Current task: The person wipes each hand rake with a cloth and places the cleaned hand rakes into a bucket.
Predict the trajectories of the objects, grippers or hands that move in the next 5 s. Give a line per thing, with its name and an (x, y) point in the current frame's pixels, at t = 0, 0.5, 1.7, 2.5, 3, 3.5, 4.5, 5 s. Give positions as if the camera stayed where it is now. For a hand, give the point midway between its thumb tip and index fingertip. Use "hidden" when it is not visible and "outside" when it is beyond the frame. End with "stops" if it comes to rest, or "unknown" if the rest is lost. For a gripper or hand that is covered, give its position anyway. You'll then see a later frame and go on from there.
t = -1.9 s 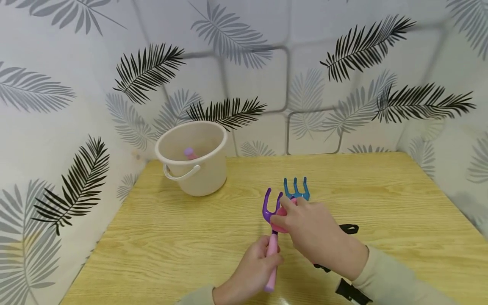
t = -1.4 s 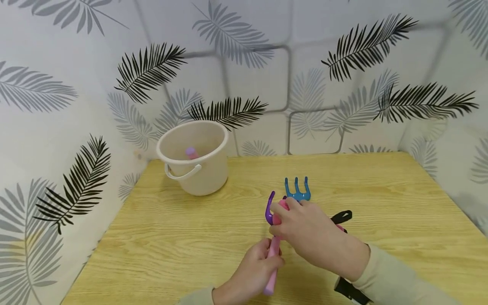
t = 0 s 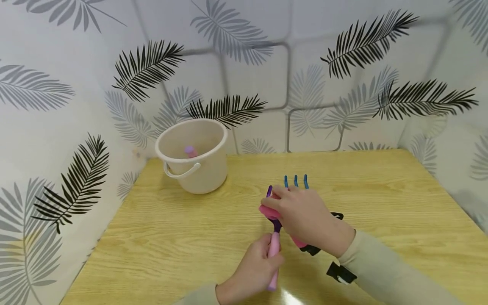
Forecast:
pink cloth with black trim: (272, 213) (281, 219) (292, 218) (274, 217) (271, 212) (279, 220) (283, 231) (275, 214)
right hand: (272, 205) (279, 212) (290, 212) (274, 210) (271, 208) (278, 214) (286, 223) (278, 209)

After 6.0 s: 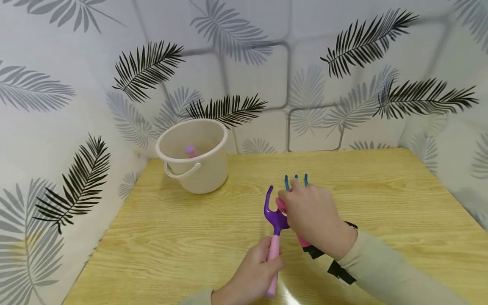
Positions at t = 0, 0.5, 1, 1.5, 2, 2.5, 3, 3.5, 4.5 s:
pink cloth with black trim: (282, 206) (288, 217) (292, 216) (297, 214) (290, 205) (285, 197) (278, 206) (278, 218) (273, 214)
right hand: (283, 201) (283, 210) (286, 207) (291, 211) (289, 199) (286, 194) (279, 202) (279, 210) (275, 209)

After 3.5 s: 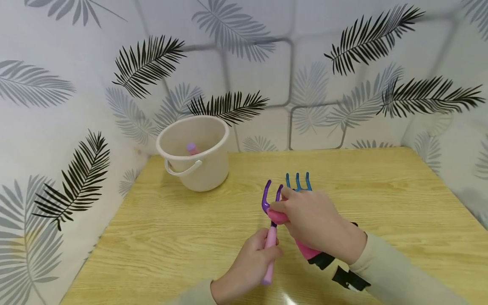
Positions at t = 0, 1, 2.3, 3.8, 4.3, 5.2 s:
purple hand rake with pink handle: (273, 228) (278, 233) (266, 215) (265, 219) (266, 222) (270, 228)
pink cloth with black trim: (280, 217) (274, 213) (303, 210) (281, 218) (292, 190) (268, 209)
left hand: (281, 241) (282, 247) (268, 216) (272, 224) (273, 228) (274, 236)
right hand: (280, 209) (277, 208) (288, 200) (273, 207) (284, 185) (269, 201)

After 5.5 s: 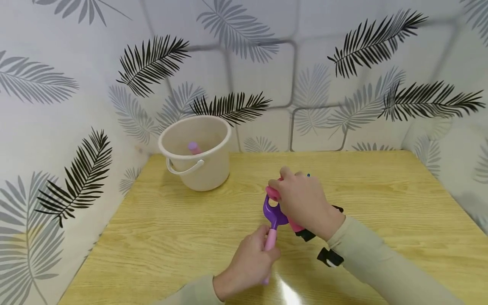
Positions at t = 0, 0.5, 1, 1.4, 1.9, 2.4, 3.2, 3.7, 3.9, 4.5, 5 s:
purple hand rake with pink handle: (273, 230) (274, 231) (272, 233) (275, 231) (273, 225) (273, 228) (273, 232) (268, 229) (265, 227) (262, 221) (260, 216)
pink cloth with black trim: (274, 194) (263, 206) (266, 218) (261, 205) (280, 200) (272, 195) (271, 189) (263, 218) (271, 209) (290, 215) (288, 216)
left hand: (277, 236) (274, 240) (276, 238) (279, 237) (279, 229) (279, 233) (277, 236) (274, 235) (273, 231) (272, 224) (270, 219)
right hand: (274, 192) (264, 201) (268, 215) (261, 200) (278, 197) (270, 192) (272, 187) (266, 211) (269, 205) (277, 196) (276, 196)

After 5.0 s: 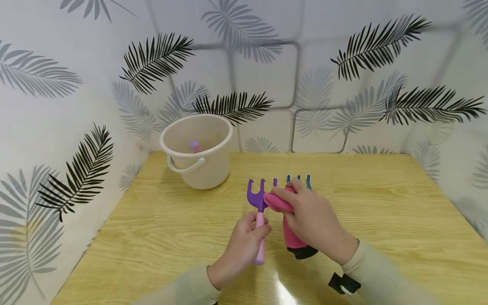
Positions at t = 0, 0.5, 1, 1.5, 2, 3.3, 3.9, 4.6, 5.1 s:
purple hand rake with pink handle: (260, 216) (268, 223) (273, 227) (272, 231) (273, 228) (270, 225) (275, 228) (251, 201) (194, 133)
pink cloth with black trim: (288, 216) (280, 202) (272, 193) (265, 213) (269, 216) (286, 206) (273, 201) (303, 217) (318, 219)
left hand: (270, 219) (274, 227) (278, 233) (277, 236) (277, 235) (278, 230) (281, 233) (256, 207) (203, 146)
right hand: (277, 196) (281, 200) (276, 192) (264, 214) (270, 213) (286, 200) (275, 197) (282, 194) (299, 193)

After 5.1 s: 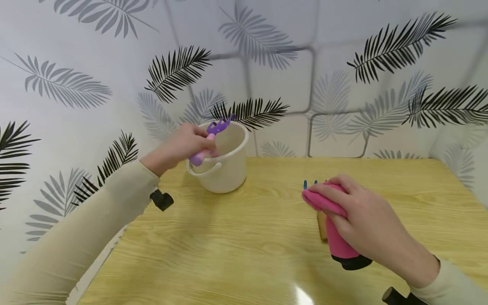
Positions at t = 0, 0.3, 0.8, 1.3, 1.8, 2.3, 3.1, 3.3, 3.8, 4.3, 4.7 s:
purple hand rake with pink handle: (210, 137) (198, 136) (203, 153) (208, 154) stops
pink cloth with black trim: (334, 224) (340, 227) (351, 235) (359, 237) (364, 240) (374, 249) (368, 241) (357, 238) (306, 216) (302, 215) (296, 212)
blue hand rake with wooden handle: (320, 216) (320, 216) (320, 216) (320, 216) (320, 216) (325, 212) (306, 207) (299, 212) (297, 224) (298, 227) (302, 232)
left hand: (219, 150) (207, 140) (217, 154) unknown
right hand: (315, 197) (320, 203) (327, 207) (336, 208) (339, 211) (347, 220) (342, 211) (334, 206) (303, 210) (302, 213) (297, 208)

